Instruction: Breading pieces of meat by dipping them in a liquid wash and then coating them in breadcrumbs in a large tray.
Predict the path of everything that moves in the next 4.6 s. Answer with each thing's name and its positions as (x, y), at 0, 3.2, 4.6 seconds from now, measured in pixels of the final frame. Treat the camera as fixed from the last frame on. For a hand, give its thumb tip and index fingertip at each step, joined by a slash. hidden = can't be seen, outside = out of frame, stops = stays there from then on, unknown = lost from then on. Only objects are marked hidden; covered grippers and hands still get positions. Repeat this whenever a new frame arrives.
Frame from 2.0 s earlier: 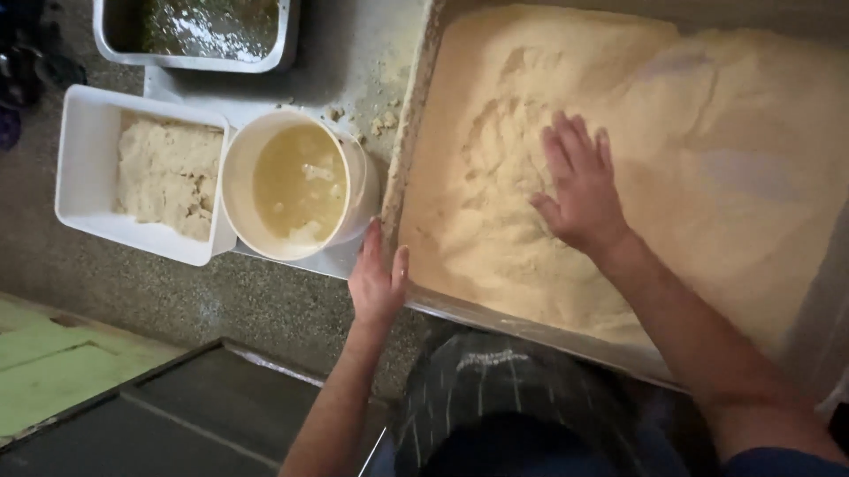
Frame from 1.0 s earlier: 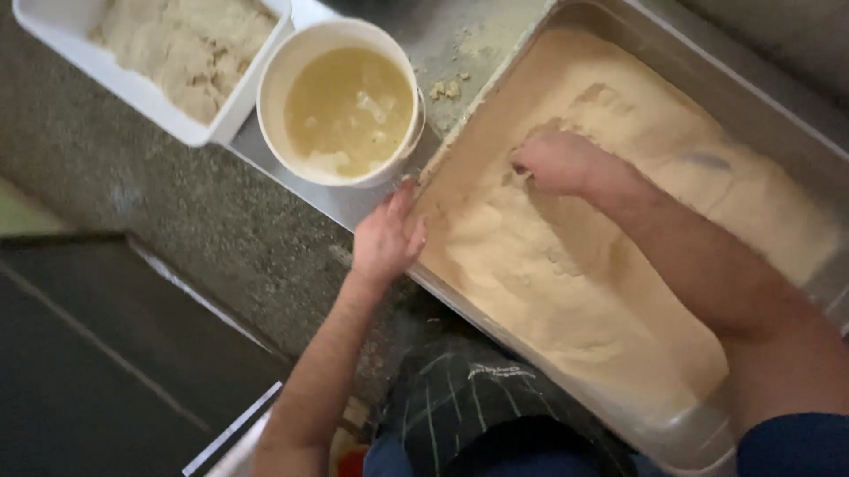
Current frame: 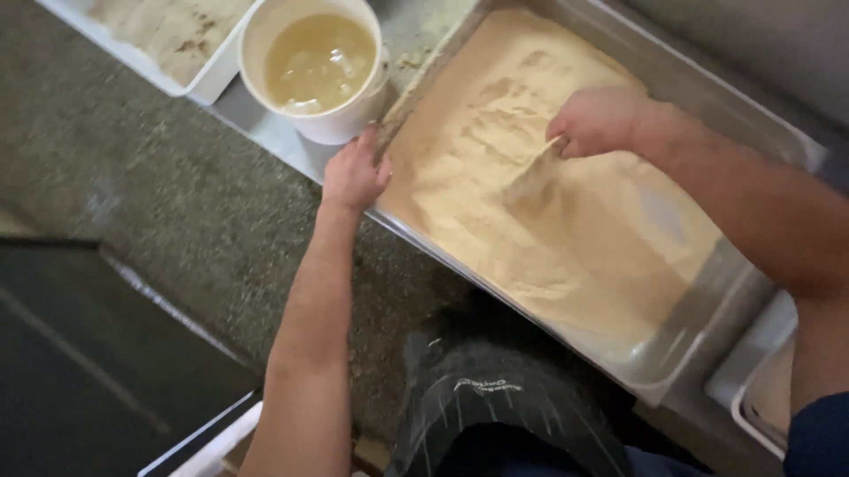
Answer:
thin breaded meat cutlet: (533, 180) (824, 415) hidden
left hand: (389, 158)/(374, 129) (360, 138)/(341, 150) (371, 149)/(354, 135)
right hand: (563, 154)/(561, 148) outside (757, 270)/(756, 273)

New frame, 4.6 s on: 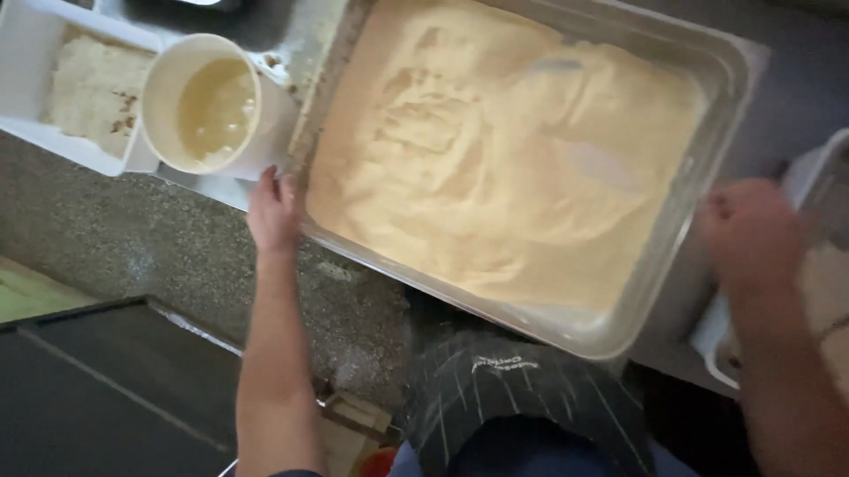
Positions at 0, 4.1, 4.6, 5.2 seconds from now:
thin breaded meat cutlet: hidden (246, 124) (268, 129) (223, 92)
left hand: (286, 179)/(274, 167) (188, 100)/(188, 98) (235, 113)/(238, 113) (164, 87)/(154, 84)

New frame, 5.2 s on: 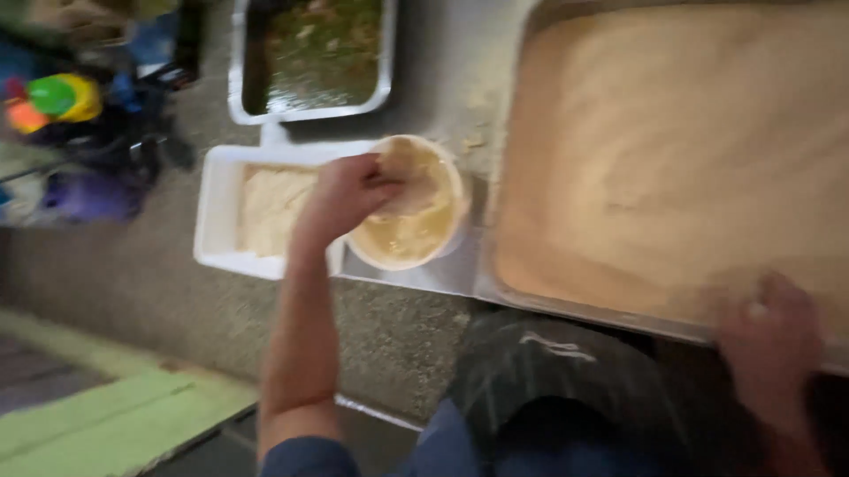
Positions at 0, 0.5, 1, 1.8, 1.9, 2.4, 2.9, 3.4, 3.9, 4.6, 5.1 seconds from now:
thin breaded meat cutlet: (409, 179) (610, 144) (619, 143) stops
left hand: (400, 190)/(390, 190) (598, 123)/(589, 106) (513, 247)/(499, 214) (457, 344)/(439, 323) (469, 317)/(450, 297) (503, 236)/(483, 236) (505, 236)/(483, 235) (509, 237)/(481, 238) (508, 237)/(483, 238) stops
right hand: (738, 307)/(760, 311) (843, 205)/outside (692, 80)/(689, 77) (536, 149)/(548, 98) (537, 158)/(550, 105) (586, 199)/(582, 143) (595, 146)/(605, 83) (555, 130)/(552, 82) (563, 144)/(555, 105) (609, 98)/(611, 82) (588, 91)/(607, 78)

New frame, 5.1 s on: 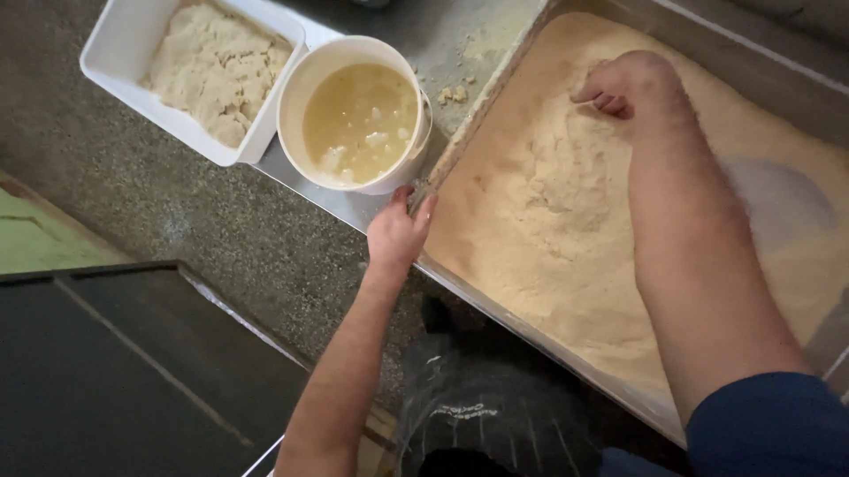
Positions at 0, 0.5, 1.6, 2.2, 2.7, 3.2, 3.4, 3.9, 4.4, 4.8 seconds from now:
thin breaded meat cutlet: (573, 166) (571, 171) (586, 218) hidden hidden hidden hidden hidden hidden hidden
right hand: (571, 100)/(592, 97) (565, 139)/(573, 136) (702, 86)/(695, 88) (539, 160)/(573, 108) (516, 178)/(556, 133) (514, 252)/(539, 201) (538, 270)/(556, 216) (579, 240)/(608, 187) (565, 173)/(588, 124) (542, 167)/(565, 121)

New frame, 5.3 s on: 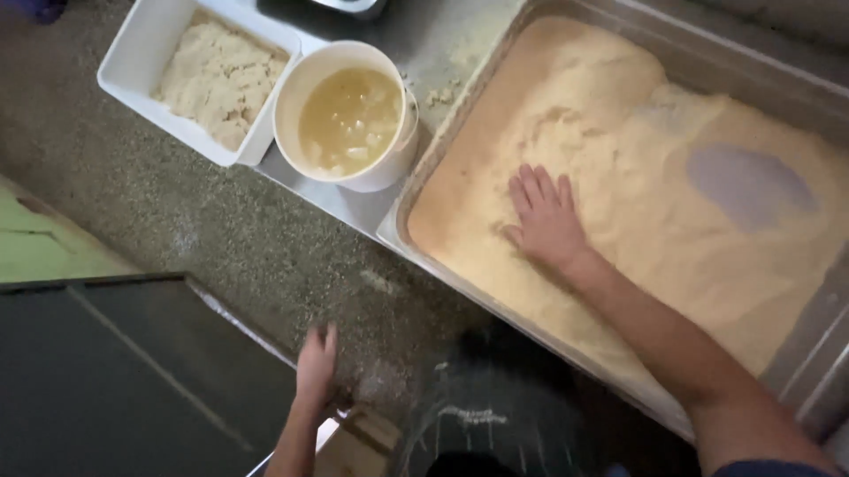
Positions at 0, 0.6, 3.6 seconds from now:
left hand: (336, 333)/(329, 336) (364, 413)/(368, 413) (438, 403)/(442, 403)
right hand: (498, 230)/(509, 176) (568, 166)/(575, 153) outside

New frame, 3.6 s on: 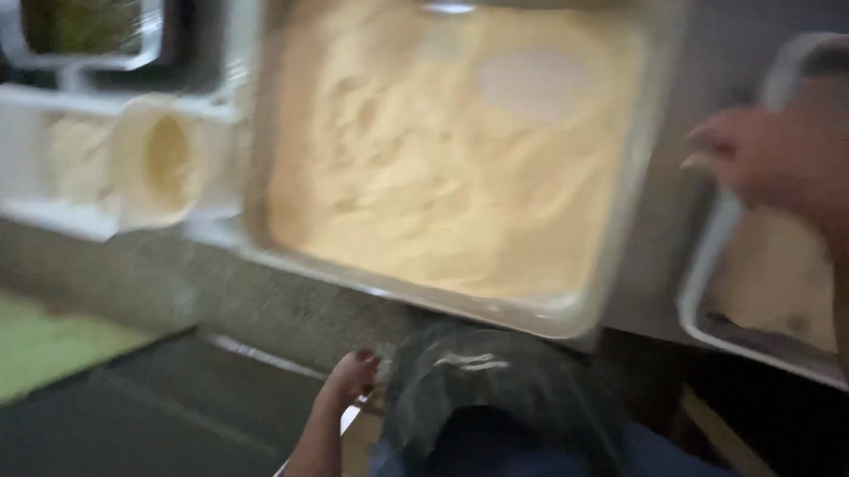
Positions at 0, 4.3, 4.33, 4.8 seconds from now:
left hand: (378, 367)/(382, 366) (180, 152)/(191, 141) (180, 154)/(190, 148) (182, 164)/(184, 145)

